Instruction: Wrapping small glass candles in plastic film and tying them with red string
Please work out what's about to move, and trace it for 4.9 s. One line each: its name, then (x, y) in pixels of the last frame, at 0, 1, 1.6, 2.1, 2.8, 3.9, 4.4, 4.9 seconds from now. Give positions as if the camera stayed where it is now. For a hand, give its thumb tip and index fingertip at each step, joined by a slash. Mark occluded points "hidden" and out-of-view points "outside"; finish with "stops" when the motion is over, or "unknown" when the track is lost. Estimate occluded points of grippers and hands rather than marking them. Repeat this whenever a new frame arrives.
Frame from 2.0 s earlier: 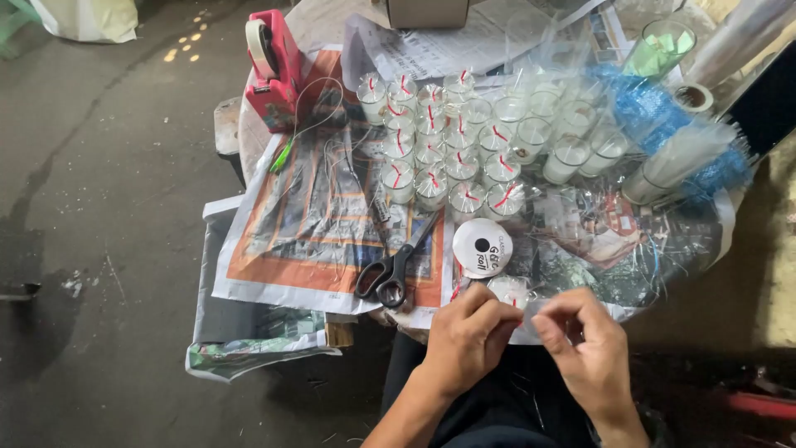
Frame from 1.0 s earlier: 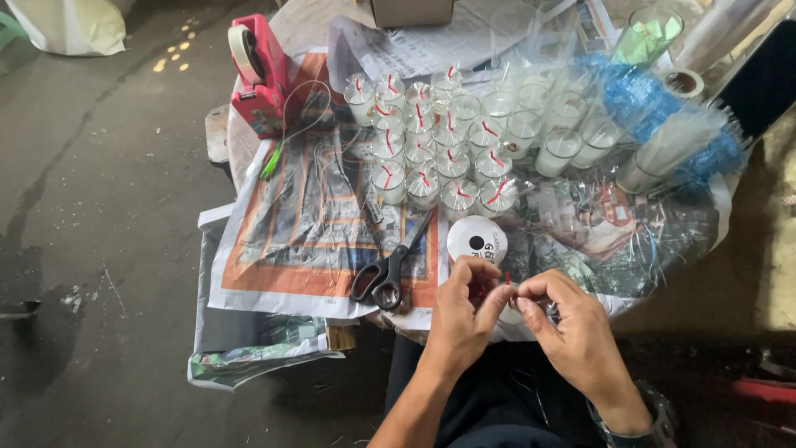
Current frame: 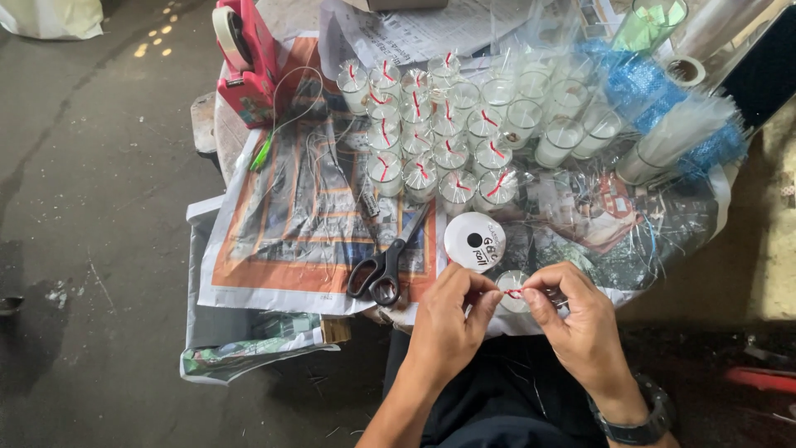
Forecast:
black-handled scissors: (388, 263) (388, 263) (388, 263) (393, 259) (481, 375) (503, 356) (453, 279) (439, 269)
thin red ribbon: (512, 294) (502, 313) (497, 305) (469, 310) (475, 294) (488, 306) (491, 316) (491, 316)
left hand: (499, 293)/(490, 296) (508, 332)/(479, 329) (491, 332)/(477, 345) (385, 287)/(380, 255) (488, 430)/(496, 382) (505, 403)/(513, 360) (423, 297)/(444, 258) (408, 306)/(420, 258)
right hand: (527, 291)/(527, 291) (510, 298)/(508, 287) (510, 284)/(512, 285) (516, 309)/(530, 274) (526, 309)/(523, 302) (544, 311)/(545, 310) (519, 260)/(518, 258) (540, 308)/(530, 263)

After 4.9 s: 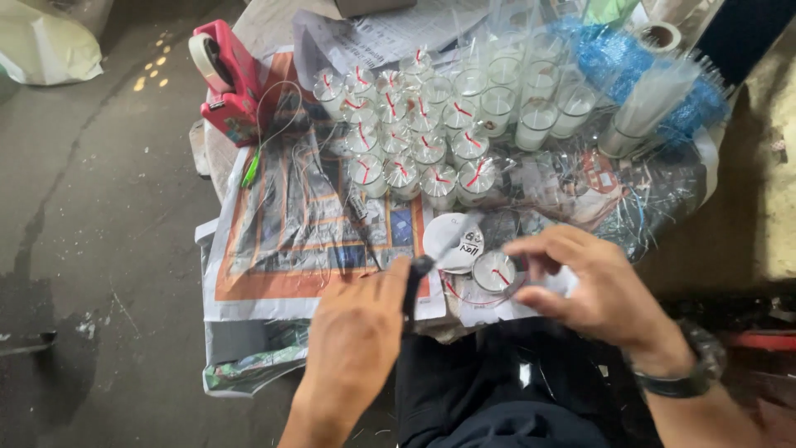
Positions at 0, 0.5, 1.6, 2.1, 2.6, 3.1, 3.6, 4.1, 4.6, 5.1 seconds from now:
wrapped glass candle with red tie: (495, 271) (538, 170) (500, 145) stops
glass candle in clear film: (535, 124) (535, 124) (544, 161) (536, 240) (506, 271) (506, 271) (506, 271) (504, 280) (511, 283) (509, 284)
black-handled scissors: (420, 268) (409, 288) (376, 261) (371, 265) stops
thin pale string: hidden hidden hidden (314, 180) (297, 190) hidden hidden hidden (497, 266) (508, 265)
left hand: (396, 307)/(402, 259) (400, 331)/(398, 278) (364, 290)/(357, 275) (331, 201)/(336, 199) (285, 183)/(285, 189) (430, 256)/(451, 256) (509, 303)/(485, 248) (509, 286)/(504, 261) (508, 275)/(503, 279) (508, 282)/(509, 274)
right hand: (516, 296)/(506, 253) (516, 189)/(541, 144) (560, 112)/(566, 115) (574, 253)/(580, 245) (547, 297)/(552, 281) (513, 300)/(502, 244) (508, 311)/(530, 228) (514, 277)/(509, 265) (520, 274)/(520, 261) (523, 283)/(512, 260)

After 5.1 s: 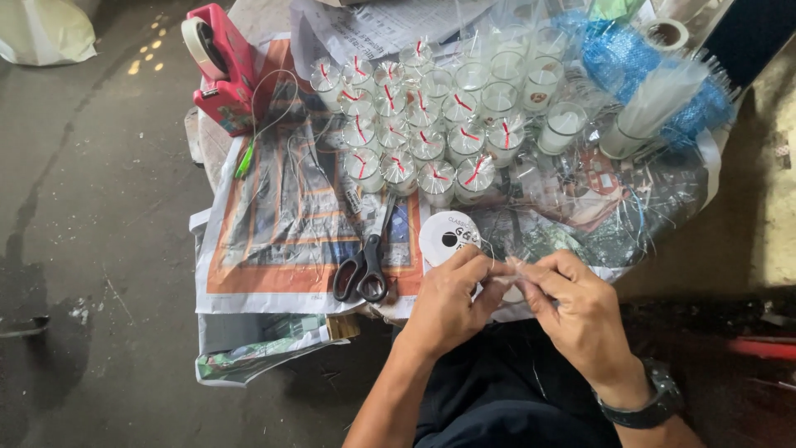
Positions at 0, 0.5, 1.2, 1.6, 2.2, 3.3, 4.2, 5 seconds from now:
glass candle in clear film: (509, 284) (507, 284) (506, 286) (511, 322) (512, 288) (542, 243) (534, 272) (535, 268)
thin pale string: (507, 264) (498, 264) (499, 261) (481, 279) (494, 261) hidden (527, 262) (532, 266)
left hand: (507, 281)/(509, 272) (503, 282)/(500, 280) (491, 272)/(502, 273) (460, 254)/(456, 270) (470, 263)/(475, 282) (541, 309)/(550, 288) (497, 271)/(503, 300) (526, 279)/(523, 291)
right hand: (522, 283)/(512, 258) (513, 289)/(507, 259) (513, 264)/(502, 258) (527, 322)/(503, 308) (544, 262)/(530, 265) (618, 246)/(604, 249) (548, 262)/(544, 263) (538, 272)/(530, 262)

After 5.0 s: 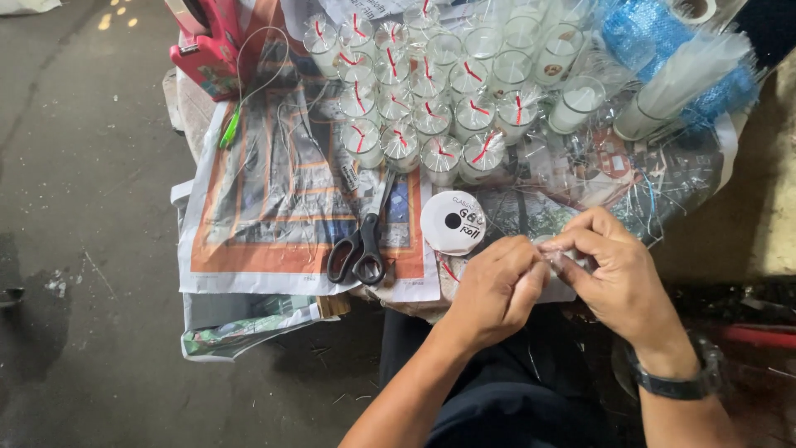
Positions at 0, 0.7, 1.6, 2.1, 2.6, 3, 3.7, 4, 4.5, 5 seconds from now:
thin pale string: (544, 253) hidden hidden hidden (530, 226) (528, 294) (575, 287) (550, 245) (552, 251) (559, 266)
left hand: (540, 266)/(534, 279) (528, 291)/(521, 299) (551, 309)/(534, 322) (550, 268)/(550, 295) (539, 247)/(537, 245) (533, 258)/(538, 262) (554, 246)/(553, 252) (552, 242)/(541, 240) (535, 246)/(531, 260) (544, 258)/(532, 260)
right hand: (548, 258)/(540, 248) (552, 244)/(541, 244) (545, 263)/(544, 229) (541, 248)/(539, 246) (533, 248)/(534, 247) (543, 243)/(536, 244) (547, 253)/(541, 250) (554, 250)/(543, 248) (572, 260)/(564, 251) (570, 278)/(575, 280)

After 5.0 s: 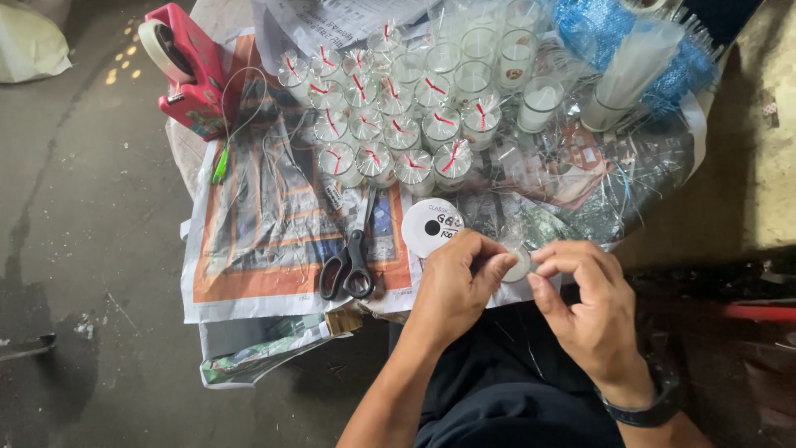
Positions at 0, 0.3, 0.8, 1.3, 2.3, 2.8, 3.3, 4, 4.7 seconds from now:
glass candle in clear film: (512, 263) (507, 261) (507, 261) (507, 261) (520, 267) (521, 270) (524, 276) (514, 268) (514, 268)
thin pale string: (525, 264) (530, 265) (520, 297) (517, 266) (510, 248) (526, 243) (529, 251) (533, 265) (545, 287)
left hand: (511, 257)/(502, 261) (497, 255)/(478, 258) (508, 234)/(480, 250) (494, 234)/(480, 236) (497, 256)/(502, 259) (517, 240)/(516, 242) (520, 251)/(521, 253) (498, 253)/(481, 257) (392, 219)/(378, 208)
right hand: (534, 274)/(541, 276) (557, 291)/(553, 264) (544, 320)/(534, 324) (549, 294)/(526, 279) (524, 239)/(522, 250) (535, 251)/(527, 251) (540, 251)/(532, 252) (562, 285)/(563, 291) (570, 305)/(560, 287)

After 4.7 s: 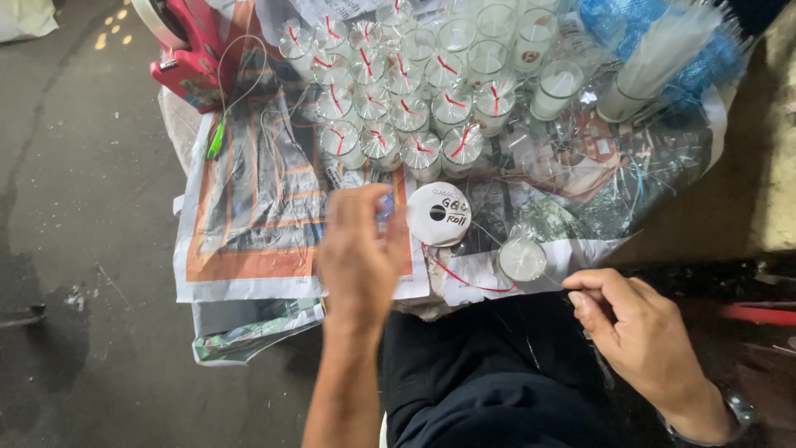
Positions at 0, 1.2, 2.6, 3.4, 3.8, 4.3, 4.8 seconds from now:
glass candle in clear film: (521, 260) (527, 258) (518, 240) stops
black-handled scissors: hidden (455, 345) (374, 241) (365, 254) stops
thin red ribbon: (473, 284) (473, 284) (473, 284) (390, 309) (463, 305) (519, 192) (528, 243)
thin pale string: (553, 283) (546, 253) hidden hidden hidden hidden hidden
left hand: (400, 206)/(386, 194) (454, 404)/(463, 344) (360, 270)/(366, 240) (409, 362)/(400, 362) (442, 309)/(441, 317) (487, 205)/(485, 200) (528, 260)/(534, 242)
right hand: (578, 302)/(569, 284) (559, 256)/(555, 262) (521, 266)/(557, 185) (476, 256)/(446, 227) (485, 320)/(468, 304) (542, 197)/(548, 200) (546, 253)/(549, 256)

